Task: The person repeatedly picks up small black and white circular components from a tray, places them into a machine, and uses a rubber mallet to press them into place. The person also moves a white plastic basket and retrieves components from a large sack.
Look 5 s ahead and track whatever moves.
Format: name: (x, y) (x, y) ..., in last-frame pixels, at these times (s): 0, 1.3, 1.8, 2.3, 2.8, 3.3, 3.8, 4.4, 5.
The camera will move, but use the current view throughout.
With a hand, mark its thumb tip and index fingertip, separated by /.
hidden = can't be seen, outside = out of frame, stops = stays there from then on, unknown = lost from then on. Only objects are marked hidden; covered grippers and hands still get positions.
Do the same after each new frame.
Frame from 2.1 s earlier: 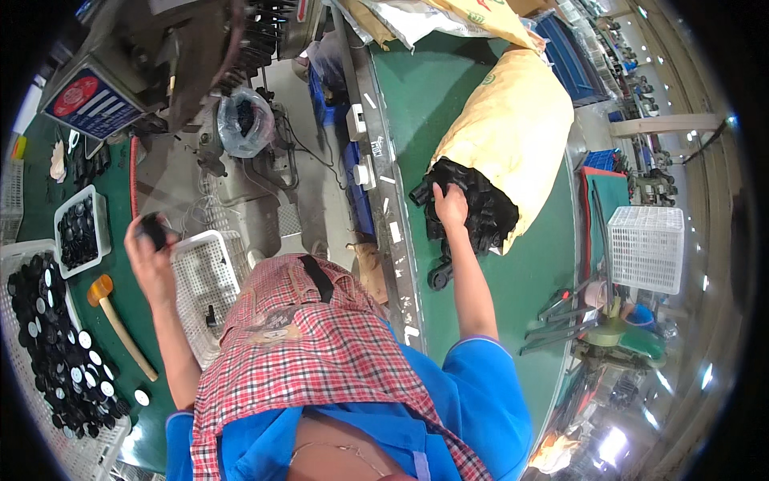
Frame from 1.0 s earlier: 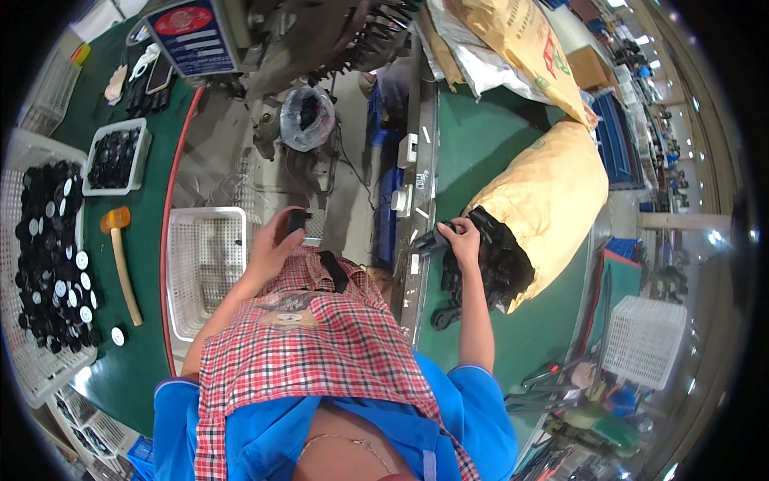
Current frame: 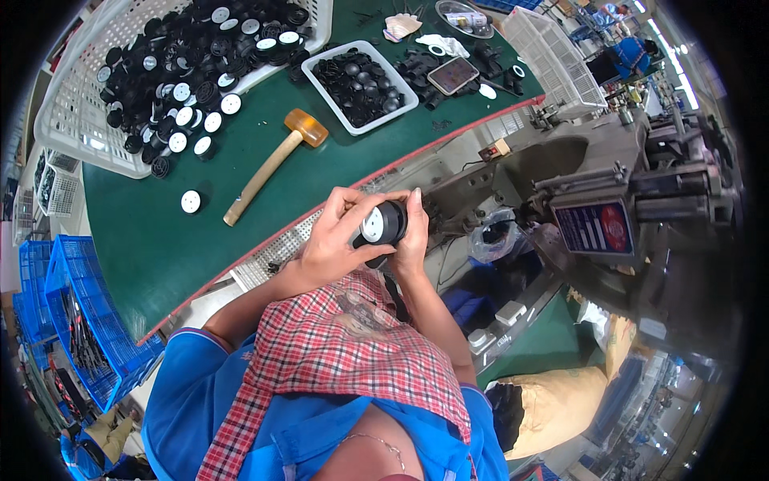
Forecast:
black plastic two-socket housing: (388, 233) (419, 230) (456, 253) (453, 254) (455, 243) (455, 242) (412, 255) (465, 235) (471, 228)
round black hub with white face: (375, 224) (429, 221) (448, 248) (443, 248) (458, 233) (458, 230) (415, 236) (473, 227) (484, 220)
small black round cap: hidden (421, 199) (445, 247) (435, 245) (453, 232) (454, 230) hidden hidden hidden
left hand: (385, 252)/(384, 198) (418, 190)/(423, 185) (445, 246)/(445, 230) (440, 244)/(429, 230) (447, 230)/(449, 215) (452, 234)/(463, 214) (399, 180)/(397, 178) (468, 215)/(468, 205) (458, 221)/(446, 226)
right hand: (421, 193)/(382, 202) (426, 232)/(439, 211) (442, 261)/(461, 231) (435, 262)/(454, 231) (457, 237)/(464, 220) (462, 234)/(462, 219) (425, 234)/(418, 230) (481, 232)/(477, 224) (492, 233)/(483, 227)

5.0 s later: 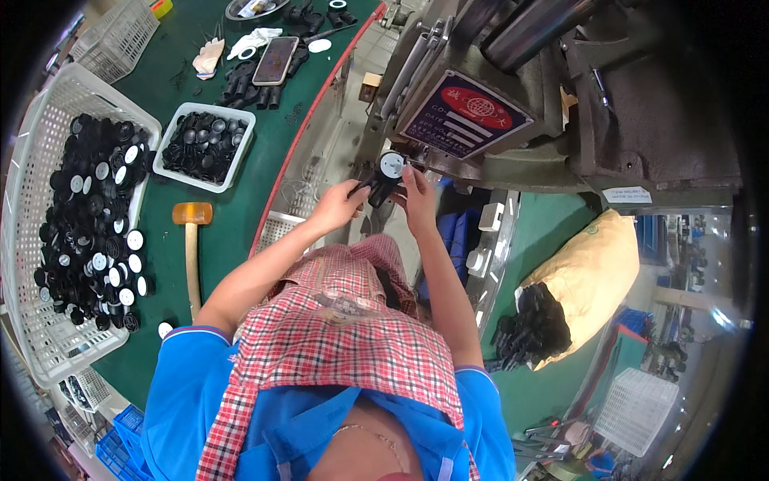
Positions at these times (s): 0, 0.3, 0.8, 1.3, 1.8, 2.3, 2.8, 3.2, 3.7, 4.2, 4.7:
rubber mallet with orange head and wooden handle: (191, 256) (191, 256) (191, 256) (191, 256) (191, 256) (191, 256) (188, 258) (168, 257) (210, 265) (174, 234) (188, 248)
black plastic two-socket housing: (382, 183) (384, 182) (389, 178) (221, 244) (221, 244) (221, 244) (221, 244) (222, 244) (227, 233) (270, 278) (348, 272)
round black hub with white face: (392, 165) (395, 167) (405, 163) (214, 230) (214, 230) (214, 230) (214, 230) (217, 231) (242, 249) (270, 266) hidden
small black round cap: hidden hidden hidden hidden hidden (215, 228) (221, 225) (224, 228) (251, 246) (279, 264) hidden
left hand: (368, 185)/(363, 195) (367, 186)/(360, 197) (370, 186)/(362, 191) (209, 219)/(201, 225) (199, 180)/(200, 181) (214, 226)/(208, 226) (204, 228)/(189, 236) (189, 267)/(179, 265) (217, 271)/(206, 280) (180, 214)/(164, 207) (214, 132)/(220, 121)
right hand: (409, 169)/(400, 168) (413, 169)/(414, 166) (415, 161)/(421, 149) (420, 161)/(427, 153) (409, 165)/(404, 160) (393, 175)/(395, 171) (284, 235)/(273, 219) (234, 241)/(218, 215) (233, 240)/(219, 214) (283, 282)/(273, 253) (343, 281)/(345, 262)

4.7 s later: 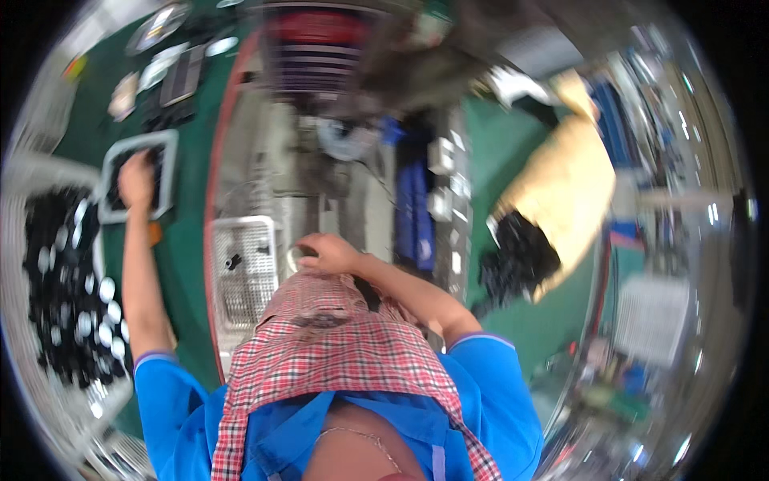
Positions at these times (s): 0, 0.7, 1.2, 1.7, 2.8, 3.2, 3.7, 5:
black plastic two-socket housing: hidden (511, 246) (379, 240) (245, 262) (276, 218) (296, 190) (311, 149) (179, 264)
round black hub with white face: hidden hidden hidden hidden (260, 212) (282, 183) (315, 130) (186, 244)
left hand: (146, 162)/(148, 151) (265, 192)/(262, 185) (345, 232)/(349, 226) (149, 228)/(143, 218) (278, 230)/(265, 191) (300, 196)/(279, 168) (309, 139)/(304, 122) (184, 264)/(181, 263)
right hand: (304, 263)/(302, 244) (504, 246)/(510, 234) (376, 242)/(366, 198) (263, 217)/(243, 223) (290, 203)/(270, 181) (303, 172)/(291, 157) (328, 132)/(325, 132) (353, 121)/(358, 115)

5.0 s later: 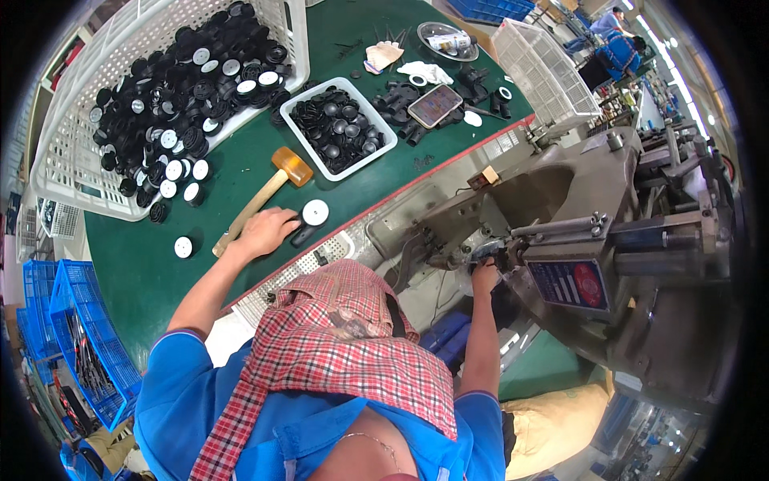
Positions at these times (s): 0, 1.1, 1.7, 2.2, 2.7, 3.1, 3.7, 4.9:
small black round cap: hidden (348, 213) (398, 169) (428, 145) (417, 160) (423, 209) (301, 212) (301, 212)
left hand: (297, 223)/(293, 217) (349, 218)/(339, 217) (399, 210)/(391, 204) (423, 139)/(428, 143) (411, 154)/(413, 157) (421, 206)/(417, 207) (298, 209)/(295, 215) (300, 206)/(289, 217)
right hand: (479, 259)/(486, 259) (452, 167)/(444, 165) (465, 174)/(453, 163) (475, 267)/(481, 261) (471, 260)/(475, 256) (482, 259)/(483, 256) (477, 260)/(476, 260) (303, 230)/(308, 200)

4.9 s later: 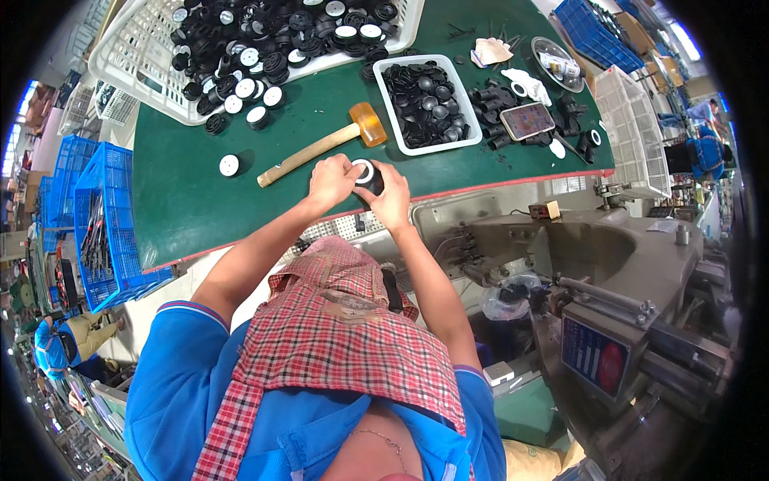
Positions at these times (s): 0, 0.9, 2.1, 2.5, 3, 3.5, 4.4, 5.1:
rubber mallet with orange head and wooden handle: (322, 146) (329, 168) (321, 154) stops
black plastic two-socket housing: hidden hidden hidden (436, 442) (412, 346) (374, 273) (415, 278) (453, 296)
round black hub with white face: hidden hidden (272, 93) (417, 327) (392, 318) (364, 247) (415, 256) (459, 282)
left hand: (362, 166)/(347, 172) (331, 181)/(317, 175) (301, 119)/(289, 98) (423, 353)/(441, 336) (394, 347)/(411, 315) (370, 248)/(372, 234) (426, 253)/(416, 247) (465, 276)/(460, 276)
right hand: (356, 190)/(372, 164) (355, 187)/(372, 160) (422, 405)/(434, 407) (436, 425)/(452, 427) (429, 325)/(431, 310) (395, 252)/(402, 236) (434, 276)/(437, 253) (483, 288)/(493, 269)

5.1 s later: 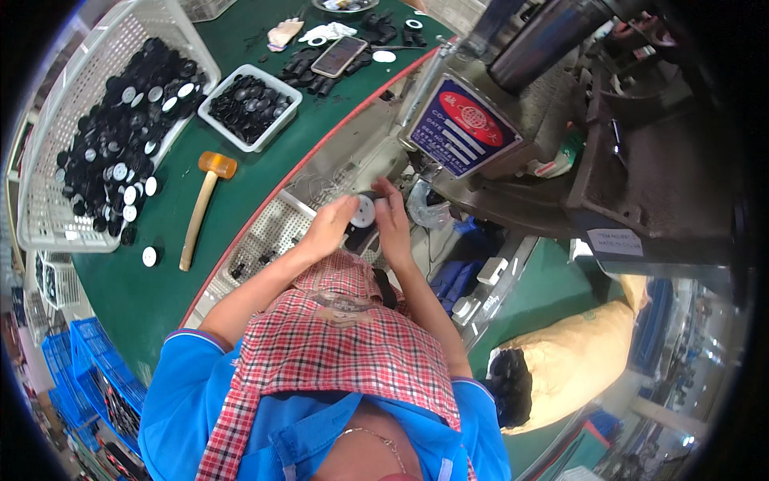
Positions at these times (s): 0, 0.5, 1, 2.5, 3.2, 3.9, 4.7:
black plastic two-socket housing: (361, 225) (398, 197) (393, 193) (243, 205) stops
round black hub with white face: (362, 212) (411, 185) (410, 183) (246, 192) stops
small black round cap: hidden hidden hidden hidden (251, 107) (239, 191) (233, 187)
left hand: (355, 201)/(360, 207) (406, 173)/(407, 173) (387, 197)/(382, 198) (266, 110)/(268, 105) (258, 107)/(254, 108) (238, 186)/(238, 201) (237, 190)/(236, 186)
right hand: (379, 199)/(381, 179) (419, 197)/(420, 187) (426, 196)/(414, 195) (440, 192)/(439, 187) (418, 191)/(419, 189) (251, 208)/(242, 176) (248, 210)/(239, 179)

